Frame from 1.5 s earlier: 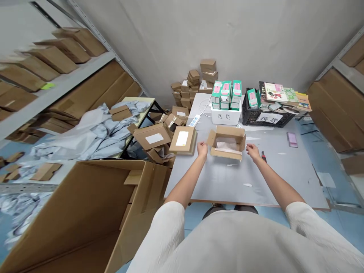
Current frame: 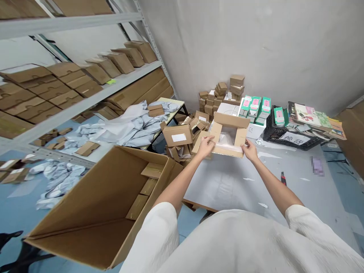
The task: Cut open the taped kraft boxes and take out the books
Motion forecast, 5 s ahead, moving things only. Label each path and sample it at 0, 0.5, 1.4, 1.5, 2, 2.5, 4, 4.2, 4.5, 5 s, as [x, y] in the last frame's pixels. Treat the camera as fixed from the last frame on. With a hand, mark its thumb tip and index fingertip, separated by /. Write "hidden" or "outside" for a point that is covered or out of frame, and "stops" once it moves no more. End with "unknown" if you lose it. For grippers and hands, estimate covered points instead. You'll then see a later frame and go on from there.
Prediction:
opened empty kraft box: [227, 136] [197, 117] [196, 128] stops
taped kraft box with white label: [201, 143] [201, 143] [208, 146] [211, 147] [232, 154] [247, 159] [253, 166] [254, 161] [253, 164] [252, 166]
left hand: [214, 143]/[215, 138] [185, 131]/[184, 127] unknown
right hand: [242, 145]/[242, 138] [210, 132]/[215, 127] [211, 153]/[211, 151] [215, 153]/[215, 152] [239, 162]/[238, 160] [260, 167]/[258, 163] [265, 163]/[269, 156] [268, 160]/[273, 155] [270, 167]/[270, 164] [267, 171]/[269, 160]

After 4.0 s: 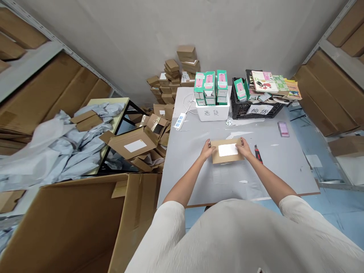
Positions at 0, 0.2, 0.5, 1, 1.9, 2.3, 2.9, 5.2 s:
left hand: [215, 146]/[209, 138] [213, 145]/[208, 137] [212, 150]/[209, 143] [216, 154]/[208, 142] [211, 151]/[209, 147] [214, 149]/[209, 143] [212, 147]/[208, 141] [216, 146]/[210, 138]
right hand: [236, 145]/[240, 136] [238, 142]/[242, 134] [242, 147]/[242, 143] [239, 152]/[241, 140] [239, 150]/[239, 147] [236, 148]/[238, 140] [239, 144]/[242, 138] [239, 145]/[242, 138]

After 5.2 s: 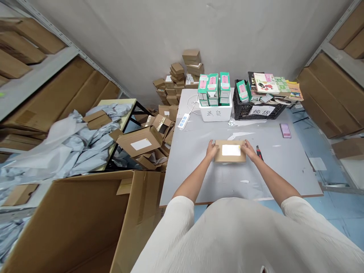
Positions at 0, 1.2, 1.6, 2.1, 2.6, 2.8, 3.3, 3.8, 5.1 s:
taped kraft box with white label: [230, 151] [225, 142] [216, 141] [217, 145] [222, 142] [219, 143] [218, 146] [226, 147] [229, 147]
red and black utility knife: [259, 154] [259, 154] [259, 154] [259, 154] [259, 154] [259, 154] [259, 154] [259, 154] [243, 139]
left hand: [218, 146]/[212, 138] [221, 150]/[221, 145] [211, 143]/[211, 137] [210, 147]/[211, 141] [223, 145]/[224, 141] [220, 143]/[214, 139] [207, 153]/[205, 146] [213, 151]/[212, 144] [215, 153]/[214, 148]
right hand: [240, 144]/[244, 138] [236, 144]/[237, 138] [219, 146]/[220, 140] [224, 146]/[228, 135] [231, 142]/[233, 133] [224, 144]/[222, 140] [231, 151]/[230, 146] [245, 151]/[244, 149] [244, 140]/[242, 139]

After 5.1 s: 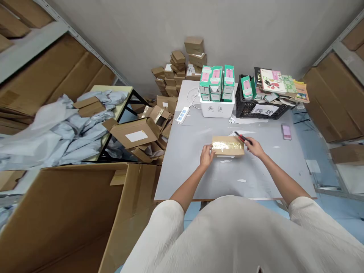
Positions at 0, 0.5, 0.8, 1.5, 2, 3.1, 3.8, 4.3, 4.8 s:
red and black utility knife: [243, 139] [225, 145] [223, 144] [222, 144] [222, 144] [233, 144] [243, 144] [253, 144] [255, 146]
left hand: [214, 151]/[213, 146] [214, 152]/[216, 149] [214, 152]/[215, 149] [214, 153]/[215, 142] [214, 152]/[215, 140] [213, 152]/[217, 142] [227, 155]/[230, 146] [228, 155]/[231, 146] [234, 156]/[236, 146]
right hand: [244, 140]/[243, 139] [226, 146]/[224, 145] [225, 146]/[224, 145] [224, 145]/[224, 145] [224, 145]/[225, 146] [234, 145]/[234, 146] [246, 146]/[245, 146] [256, 145]/[254, 146] [257, 148]/[254, 148]

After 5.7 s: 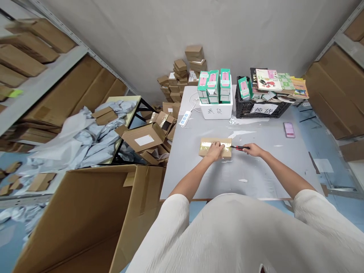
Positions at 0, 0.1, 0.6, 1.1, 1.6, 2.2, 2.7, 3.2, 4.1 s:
red and black utility knife: [241, 148] [240, 148] [238, 147] [242, 151] [241, 154] [241, 149] [239, 150] [240, 150] [245, 141]
left hand: [222, 158]/[224, 149] [221, 158]/[224, 149] [221, 158]/[223, 149] [221, 158]/[223, 149] [221, 158]/[224, 146] [223, 146]/[225, 141] stops
right hand: [241, 151]/[242, 151] [240, 150]/[241, 151] [239, 149]/[238, 149] [237, 152]/[240, 154] [238, 154]/[240, 156] [242, 151]/[239, 149] [241, 152]/[236, 148] [241, 152]/[237, 148] [248, 144]/[246, 139]

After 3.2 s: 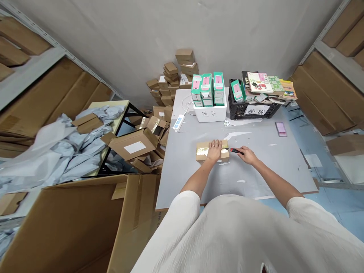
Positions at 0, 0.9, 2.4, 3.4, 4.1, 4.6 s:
red and black utility knife: [237, 151] [241, 142] [226, 142] [230, 147] [236, 146] [234, 147]
left hand: [221, 150]/[223, 141] [221, 151]/[222, 143] [227, 153]/[218, 143] [222, 158]/[221, 151] stops
right hand: [238, 153]/[234, 149] [244, 145]/[242, 140] [227, 147]/[228, 144] [229, 150]/[229, 149] [238, 148]/[237, 148] [236, 149]/[235, 150]

